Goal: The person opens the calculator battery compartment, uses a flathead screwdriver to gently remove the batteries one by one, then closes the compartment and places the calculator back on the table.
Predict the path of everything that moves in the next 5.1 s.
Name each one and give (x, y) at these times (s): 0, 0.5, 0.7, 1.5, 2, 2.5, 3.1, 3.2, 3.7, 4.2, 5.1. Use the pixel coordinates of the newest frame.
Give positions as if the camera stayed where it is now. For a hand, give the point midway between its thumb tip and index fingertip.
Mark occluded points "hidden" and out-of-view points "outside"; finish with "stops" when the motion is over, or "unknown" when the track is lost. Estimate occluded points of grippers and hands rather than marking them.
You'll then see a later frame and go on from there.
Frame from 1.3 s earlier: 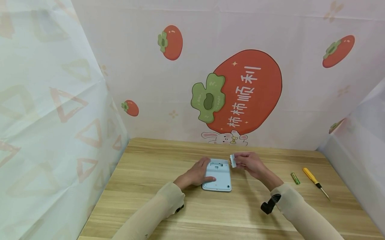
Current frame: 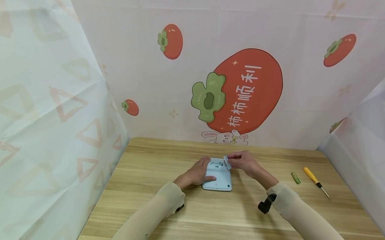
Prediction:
light blue battery cover: (227, 162) (224, 161) (222, 161) (217, 164) (215, 164) hidden hidden hidden hidden hidden (215, 163)
right hand: (224, 160) (220, 162) (219, 163) (214, 167) (212, 168) (211, 168) (211, 168) (210, 168) (210, 167) stops

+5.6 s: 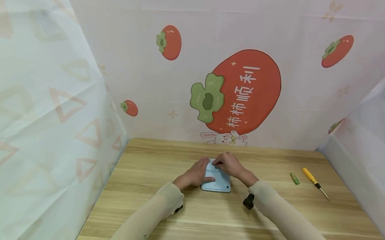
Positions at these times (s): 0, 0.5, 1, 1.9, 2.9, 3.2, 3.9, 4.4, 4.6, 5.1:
left hand: (210, 169) (210, 170) (211, 170) (210, 176) (210, 184) (209, 183) (208, 182) (208, 182) (209, 182) (207, 177)
right hand: (211, 166) (211, 165) (213, 164) (219, 162) (219, 162) (219, 163) (222, 164) (222, 161) stops

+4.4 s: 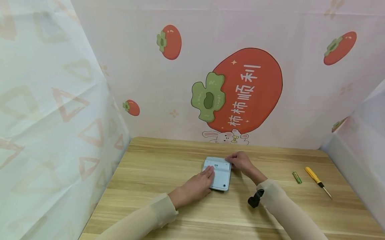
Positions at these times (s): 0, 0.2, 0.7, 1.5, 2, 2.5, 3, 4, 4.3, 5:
light blue calculator: (217, 174) (217, 173) (216, 171) (217, 164) (217, 158) (220, 158) (220, 162) (220, 165) (221, 168) (221, 170)
left hand: (210, 181) (210, 181) (209, 176) (209, 170) (210, 167) (214, 168) (214, 170) (212, 174) (211, 175) (209, 178)
right hand: (224, 161) (224, 160) (225, 159) (224, 151) (223, 148) (224, 148) (224, 149) (220, 150) (217, 152) (212, 156)

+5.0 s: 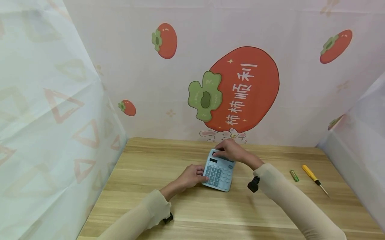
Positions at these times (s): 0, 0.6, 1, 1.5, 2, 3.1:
right hand: (210, 155) (205, 159) (203, 159) (203, 159) (203, 160) (203, 162)

